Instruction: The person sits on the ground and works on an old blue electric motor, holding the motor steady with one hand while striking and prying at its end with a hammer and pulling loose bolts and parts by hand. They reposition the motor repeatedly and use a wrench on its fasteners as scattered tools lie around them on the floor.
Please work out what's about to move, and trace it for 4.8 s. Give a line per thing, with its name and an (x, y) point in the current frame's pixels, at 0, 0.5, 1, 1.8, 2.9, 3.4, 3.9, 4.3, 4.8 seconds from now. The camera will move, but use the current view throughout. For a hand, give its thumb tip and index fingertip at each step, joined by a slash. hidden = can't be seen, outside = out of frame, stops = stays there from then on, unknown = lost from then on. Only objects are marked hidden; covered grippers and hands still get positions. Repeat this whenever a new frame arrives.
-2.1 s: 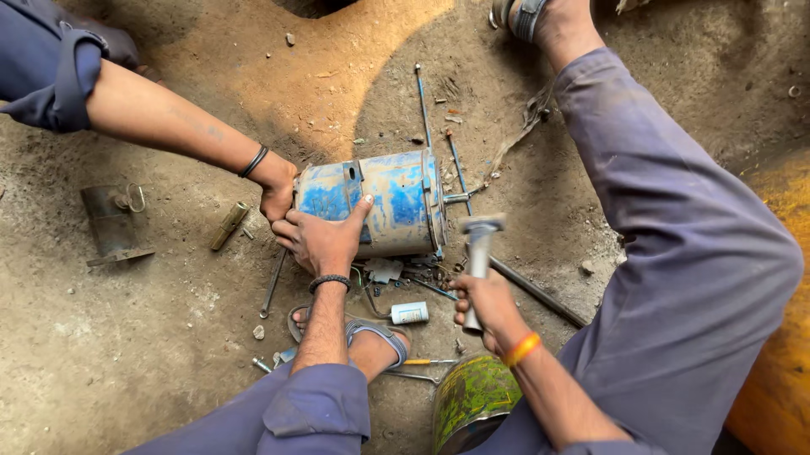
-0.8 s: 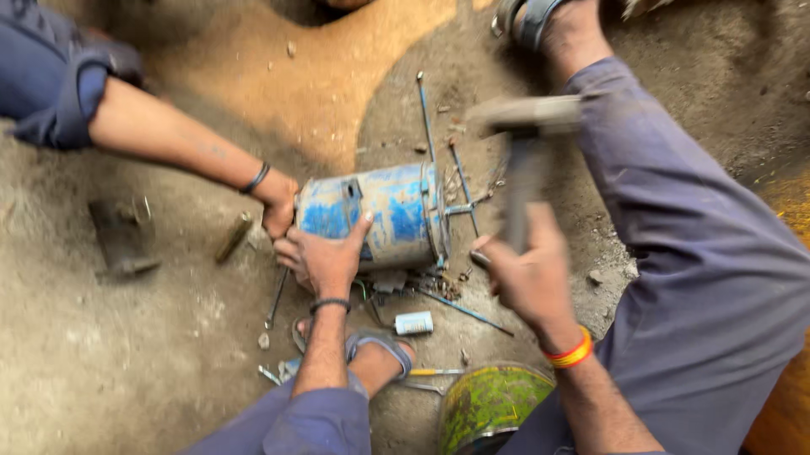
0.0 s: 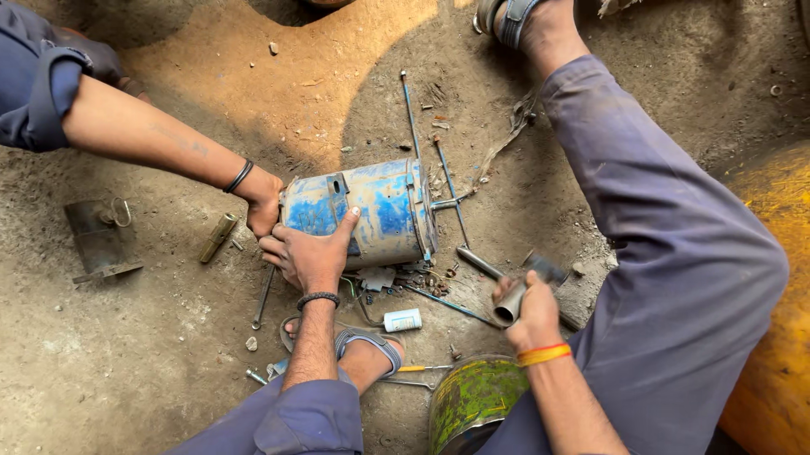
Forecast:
metal hammer: (532, 284) (465, 254) (457, 272) (523, 232) (461, 227) (469, 250) (446, 262) (490, 199) (446, 182)
blue electric motor: (358, 215) (351, 213) (350, 213) (361, 216) (360, 214) (353, 214) (343, 208) stops
left hand: (357, 214)/(280, 231) (347, 212)/(272, 229) (347, 211)/(267, 227) (357, 215)/(283, 230) (358, 216)/(282, 230) (348, 216)/(269, 231) (343, 211)/(261, 223) stops
right hand: (533, 272)/(524, 275) (471, 255)/(464, 268) (468, 266)/(455, 274) (530, 239)/(511, 245) (468, 223)/(452, 245) (472, 250)/(463, 258) (451, 262)/(447, 277) (495, 201)/(475, 212) (458, 187)/(444, 191)

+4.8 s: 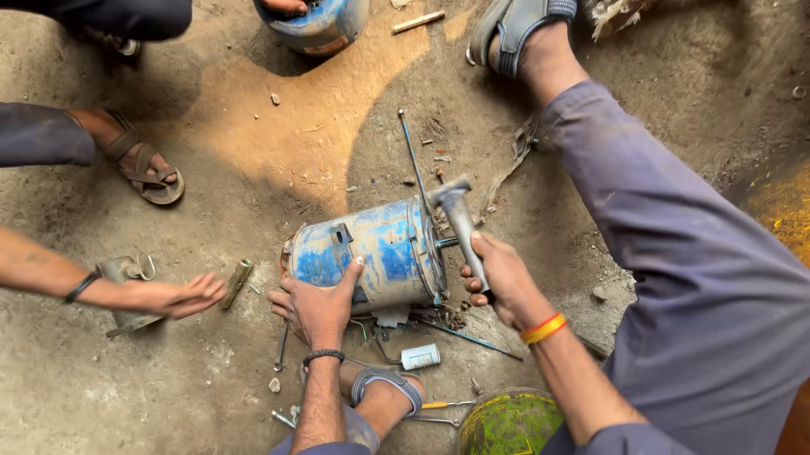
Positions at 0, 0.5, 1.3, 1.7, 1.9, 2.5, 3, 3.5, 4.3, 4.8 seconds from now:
metal hammer: (463, 227) (476, 220) (463, 246) (528, 232) (524, 224) stops
blue electric motor: (364, 258) (366, 260) (368, 261) (379, 269) (372, 276) (371, 277) (376, 286) (377, 270) stops
left hand: (361, 261)/(284, 280) (358, 269)/(288, 287) (362, 266)/(291, 285) (381, 265)/(307, 281) (378, 265)/(307, 281) (376, 268)/(301, 283) (385, 274)/(312, 287) (360, 247)/(303, 281) (349, 254)/(302, 278) (347, 255)/(298, 275)
right hand: (476, 233)/(462, 236) (497, 237)/(482, 234) (474, 260)/(465, 257) (516, 277)/(543, 248) (474, 295)/(495, 253) (449, 271)/(452, 269) (481, 313)/(480, 298) (451, 310)/(468, 311) (445, 288)/(470, 308) (447, 287)/(468, 303)

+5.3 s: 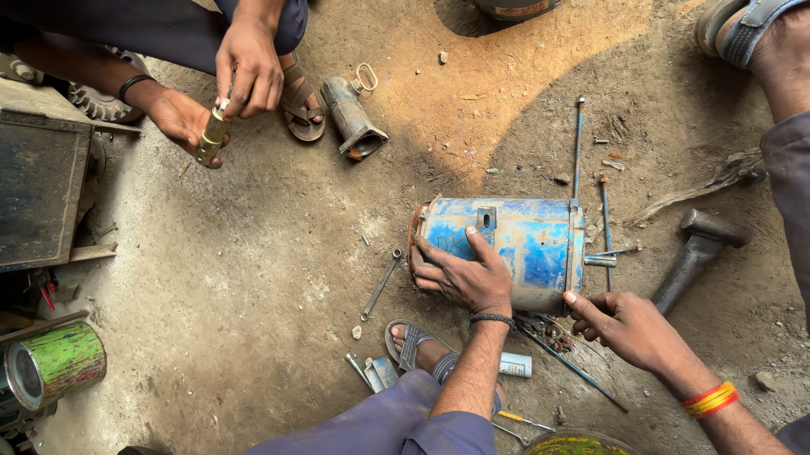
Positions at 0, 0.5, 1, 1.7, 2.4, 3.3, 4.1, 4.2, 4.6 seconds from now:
blue electric motor: (499, 253) (499, 251) (504, 248) (501, 235) (498, 250) stops
right hand: (565, 299)/(579, 325) (563, 297)/(579, 320) (573, 282)/(581, 298) (428, 244)/(442, 253) (571, 292)/(587, 292) (582, 292)/(585, 323) (564, 325)/(580, 327) (575, 325)/(602, 334) (575, 320)/(598, 297)

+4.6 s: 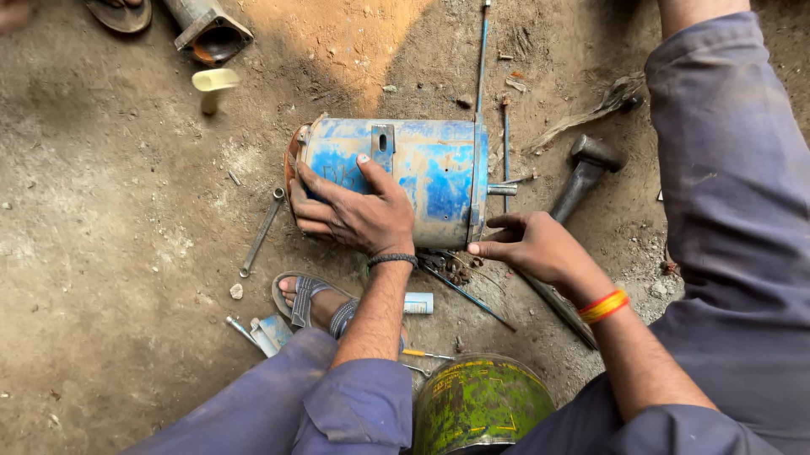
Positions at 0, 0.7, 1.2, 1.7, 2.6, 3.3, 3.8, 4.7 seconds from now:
blue electric motor: (390, 182) (391, 180) (390, 180) (390, 181) (389, 166) (388, 172) stops
left hand: (364, 157)/(295, 163) (363, 158)/(293, 162) (363, 158)/(293, 162) (363, 156)/(294, 161) (364, 153)/(307, 150) (364, 158)/(310, 149) stops
right hand: (474, 250)/(494, 225) (462, 249)/(476, 223) (463, 253)/(473, 227) (467, 256)/(479, 228) (496, 143)/(517, 141) (479, 183)/(491, 167) (471, 226)/(480, 155) (468, 223)/(480, 176)

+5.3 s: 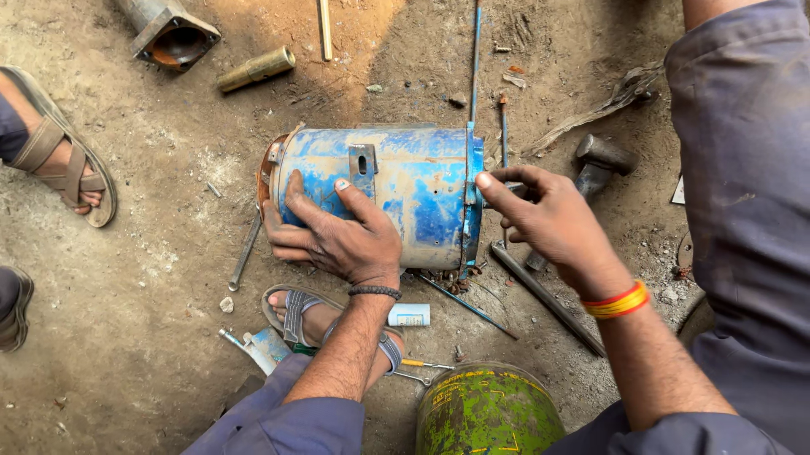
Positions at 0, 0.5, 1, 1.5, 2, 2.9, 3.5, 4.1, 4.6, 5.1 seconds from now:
right hand: (480, 184)/(485, 187) (457, 223)/(485, 187) (471, 181)/(529, 163) (464, 212)/(459, 197) (457, 277)/(526, 175) (464, 260)/(476, 191) (480, 236)/(489, 199) (471, 189)/(459, 196) (465, 259)/(479, 201) (472, 259)/(492, 198)

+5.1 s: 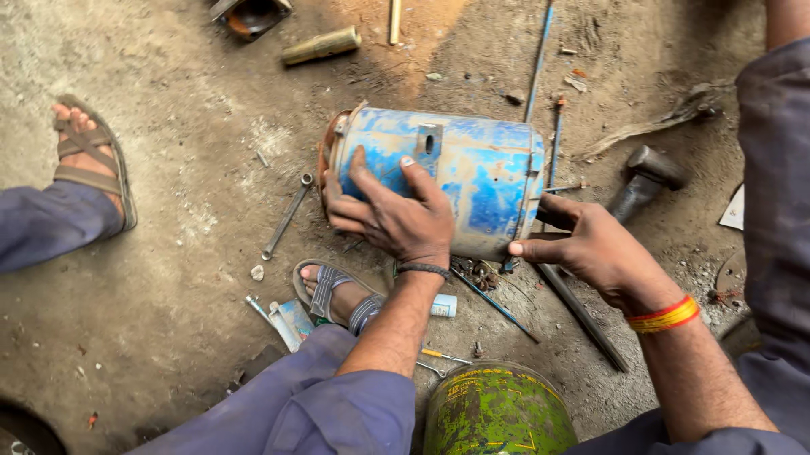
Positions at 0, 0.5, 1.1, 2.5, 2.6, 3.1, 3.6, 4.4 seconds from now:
metal hammer: (638, 191) (638, 191) (638, 191) (638, 191) (638, 191) (638, 191) (621, 211) (544, 288)
blue electric motor: (435, 181) (433, 181) (431, 183) (426, 184) (425, 187) (427, 204) (428, 198) (426, 206)
left hand: (407, 160)/(355, 149) (409, 162)/(358, 150) (405, 164)/(355, 149) (407, 160)/(353, 151) (417, 157)/(354, 148) (518, 246)/(426, 183) (511, 238)/(406, 180) (505, 240)/(395, 183)
right hand: (515, 254)/(538, 198) (514, 255)/(539, 199) (530, 194)/(535, 177) (525, 196)/(541, 163) (532, 180)/(543, 147) (578, 176)/(580, 154) (665, 131)/(664, 139) (638, 221)/(601, 236)

